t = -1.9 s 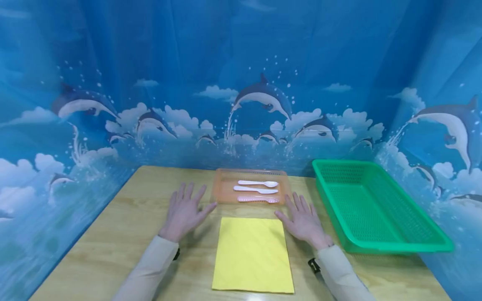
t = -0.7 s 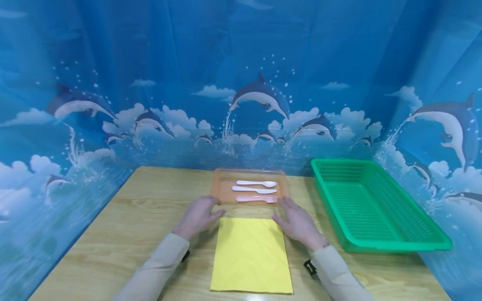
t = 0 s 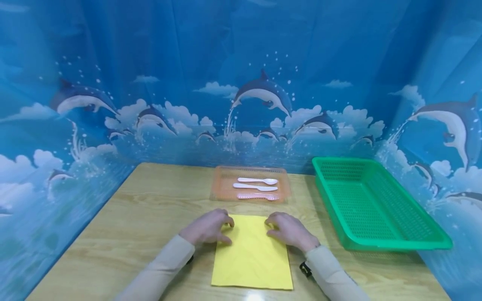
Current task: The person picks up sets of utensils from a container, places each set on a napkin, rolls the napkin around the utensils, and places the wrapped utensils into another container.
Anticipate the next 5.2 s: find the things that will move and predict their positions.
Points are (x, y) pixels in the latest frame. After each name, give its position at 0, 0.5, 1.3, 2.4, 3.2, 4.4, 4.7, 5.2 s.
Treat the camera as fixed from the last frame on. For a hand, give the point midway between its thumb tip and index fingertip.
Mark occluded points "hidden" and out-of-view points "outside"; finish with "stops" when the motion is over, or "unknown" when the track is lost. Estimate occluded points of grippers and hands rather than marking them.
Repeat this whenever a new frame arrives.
left hand: (232, 237) (234, 246) (234, 234) (228, 191) (227, 192) (230, 188) stops
right hand: (266, 229) (270, 233) (282, 243) (275, 231) (273, 229) (272, 238) (271, 232) (264, 201)

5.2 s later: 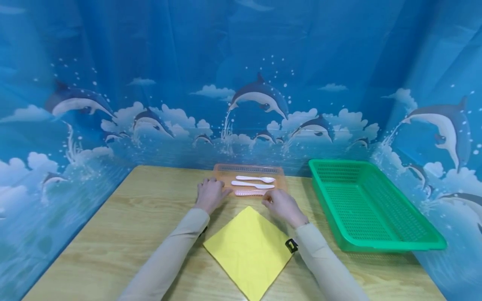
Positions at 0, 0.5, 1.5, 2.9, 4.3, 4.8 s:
white plastic fork: (255, 192) (255, 192) (257, 192) (256, 185) (255, 209) (253, 217)
left hand: (227, 190) (227, 191) (227, 192) (227, 190) (234, 209) (237, 234)
right hand: (261, 203) (258, 190) (259, 196) (265, 181) (254, 191) (248, 199)

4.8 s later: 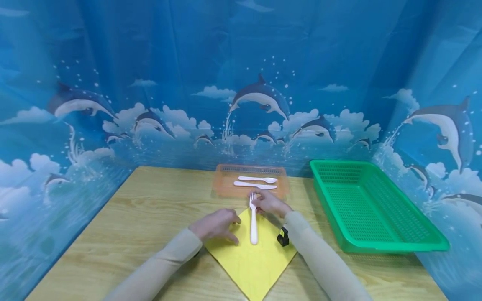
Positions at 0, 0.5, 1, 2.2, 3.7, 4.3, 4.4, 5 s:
left hand: (238, 235) (236, 240) (236, 239) (235, 239) (236, 239) (237, 223) (235, 217) (224, 193)
right hand: (249, 200) (249, 206) (248, 204) (247, 222) (247, 220) (249, 208) (250, 204) (255, 189)

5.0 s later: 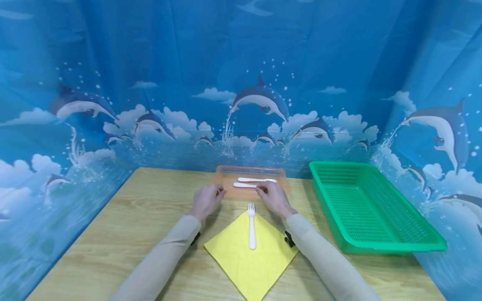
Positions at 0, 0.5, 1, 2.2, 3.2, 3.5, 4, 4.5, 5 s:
white plastic knife: (255, 186) (255, 186) (255, 186) (255, 188) (252, 174) (252, 176) (255, 175) (260, 181) (262, 207)
left hand: (224, 193) (221, 188) (222, 192) (222, 193) (221, 194) (221, 193) (220, 193) (222, 189) (234, 210)
right hand: (255, 190) (254, 190) (253, 196) (248, 188) (253, 181) (252, 177) (258, 174) (271, 166) (261, 186)

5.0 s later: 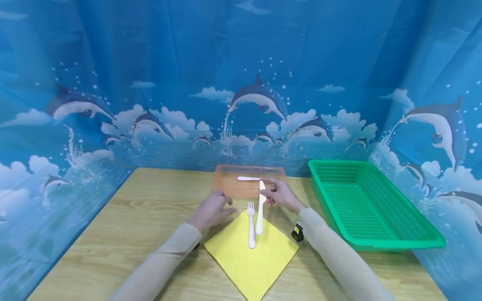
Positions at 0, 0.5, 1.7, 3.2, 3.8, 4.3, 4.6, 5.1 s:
white plastic knife: (261, 207) (263, 222) (259, 224) stops
left hand: (233, 209) (238, 232) (236, 248) (235, 249) (234, 245) (234, 238) (233, 224) (223, 197)
right hand: (260, 185) (259, 206) (257, 209) (258, 210) (258, 204) (257, 196) (259, 190) (261, 186)

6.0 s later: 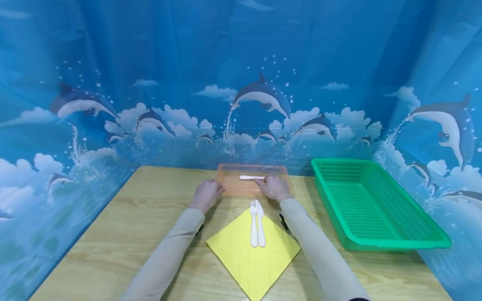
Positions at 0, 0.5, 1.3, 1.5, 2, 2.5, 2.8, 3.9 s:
white plastic spoon: (259, 177) (259, 177) (257, 182) (258, 180) (255, 175) (252, 171) (252, 168) (254, 173)
right hand: (258, 185) (255, 180) (259, 187) (260, 186) (259, 177) (257, 177) (258, 176) (265, 163)

